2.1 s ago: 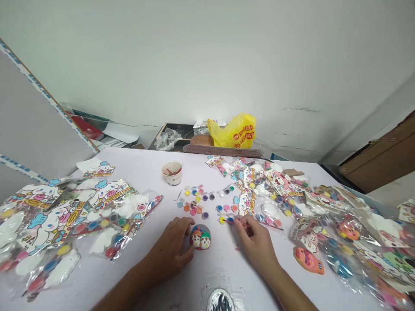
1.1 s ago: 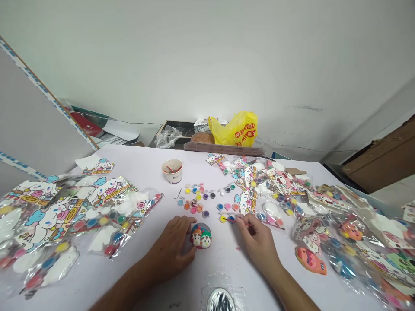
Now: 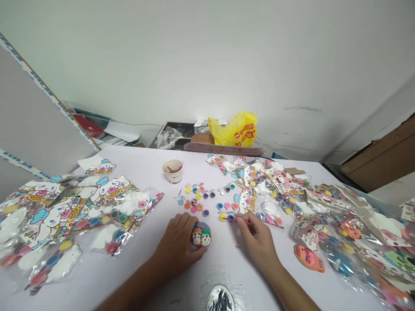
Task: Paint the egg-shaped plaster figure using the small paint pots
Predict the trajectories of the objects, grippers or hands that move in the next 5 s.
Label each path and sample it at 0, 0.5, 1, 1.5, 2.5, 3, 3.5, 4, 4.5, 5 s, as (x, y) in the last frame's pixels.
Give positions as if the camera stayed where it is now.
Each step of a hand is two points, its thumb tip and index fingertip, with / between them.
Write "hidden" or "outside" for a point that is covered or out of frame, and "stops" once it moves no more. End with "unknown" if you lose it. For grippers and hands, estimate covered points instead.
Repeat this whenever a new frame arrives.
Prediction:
thin red paintbrush: (235, 219) (223, 229) (227, 228) (228, 227) (224, 234) (226, 232) (224, 232) (227, 228) (236, 220) (236, 220)
left hand: (200, 246)/(200, 226) (199, 249)/(201, 227) (199, 252)/(203, 232) (194, 247)/(195, 230) (201, 244)/(198, 216) (202, 245)/(198, 217) (202, 245)/(199, 218) (203, 246)/(199, 218) (203, 249)/(202, 223) (204, 250)/(202, 222)
right hand: (238, 218)/(243, 231) (229, 227)/(230, 237) (232, 225)/(233, 238) (233, 225)/(236, 238) (229, 229)/(230, 241) (231, 228)/(232, 240) (230, 227)/(231, 239) (232, 225)/(233, 236) (235, 218)/(244, 233) (236, 217)/(245, 232)

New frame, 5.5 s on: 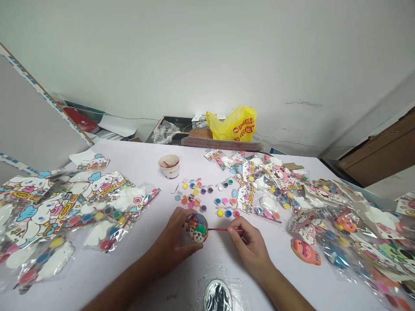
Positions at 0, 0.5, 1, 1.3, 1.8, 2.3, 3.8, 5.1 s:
thin red paintbrush: (223, 230) (223, 229) (223, 228) (224, 228) (223, 228) (223, 230) (235, 216) (224, 232)
right hand: (229, 227)/(232, 240) (229, 226)/(232, 238) (229, 225)/(232, 237) (229, 224)/(232, 237) (229, 224)/(232, 238) (228, 226)/(232, 238) (237, 213)/(247, 228) (228, 227)/(232, 240)

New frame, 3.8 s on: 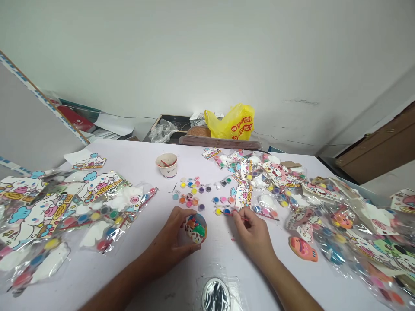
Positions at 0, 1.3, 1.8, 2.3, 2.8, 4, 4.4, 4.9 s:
thin red paintbrush: (233, 214) (222, 231) (221, 231) (222, 232) (224, 232) (222, 232) (224, 229) (223, 228)
right hand: (235, 211)/(244, 227) (226, 226)/(230, 239) stops

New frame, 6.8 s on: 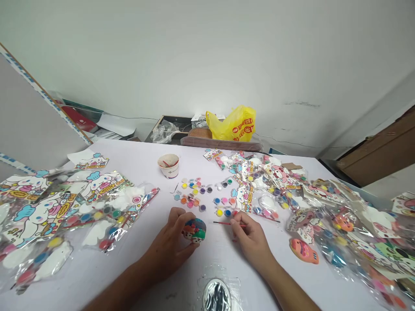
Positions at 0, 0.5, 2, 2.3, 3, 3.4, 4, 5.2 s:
egg-shaped painted plaster figure: (195, 231) (196, 236) (197, 239) (196, 237) (198, 231) (195, 234) (197, 237) (198, 240)
thin red paintbrush: (228, 224) (232, 219) (235, 219) (230, 222) (225, 231) (223, 229) (224, 230) (219, 236)
left hand: (191, 241)/(195, 220) (196, 250)/(195, 225) (197, 253)/(198, 230) (192, 251)/(196, 226) (198, 241)/(197, 226) (192, 244)/(194, 227) (189, 251)/(197, 228) (197, 256)/(203, 236)
right hand: (230, 219)/(236, 232) (234, 214)/(241, 230) (236, 212)/(242, 231) (232, 216)/(239, 234) (229, 225)/(233, 240) (227, 224)/(233, 239) (226, 225)/(232, 239) (223, 230)/(229, 243)

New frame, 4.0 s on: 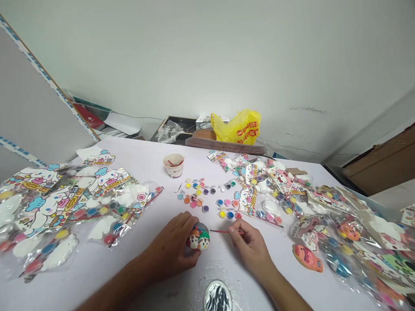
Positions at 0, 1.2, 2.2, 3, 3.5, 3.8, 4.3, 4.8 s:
left hand: (191, 250)/(200, 228) (199, 256)/(206, 237) (198, 248)/(206, 231) (195, 246)/(203, 226) (197, 249)/(203, 231) (196, 249)/(202, 228) stops

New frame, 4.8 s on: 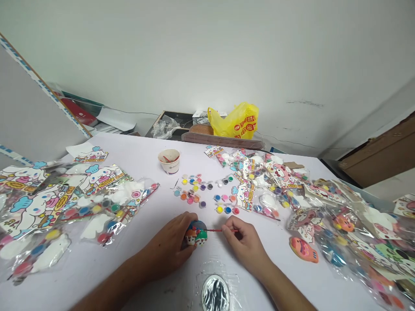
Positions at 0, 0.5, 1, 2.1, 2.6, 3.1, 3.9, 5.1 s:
left hand: (190, 244)/(198, 224) (191, 244)/(199, 224) (190, 243)/(199, 223) (191, 245)/(200, 227) (191, 245)/(200, 227) (191, 244)/(200, 224) (194, 237)/(195, 216) (196, 237)/(193, 215)

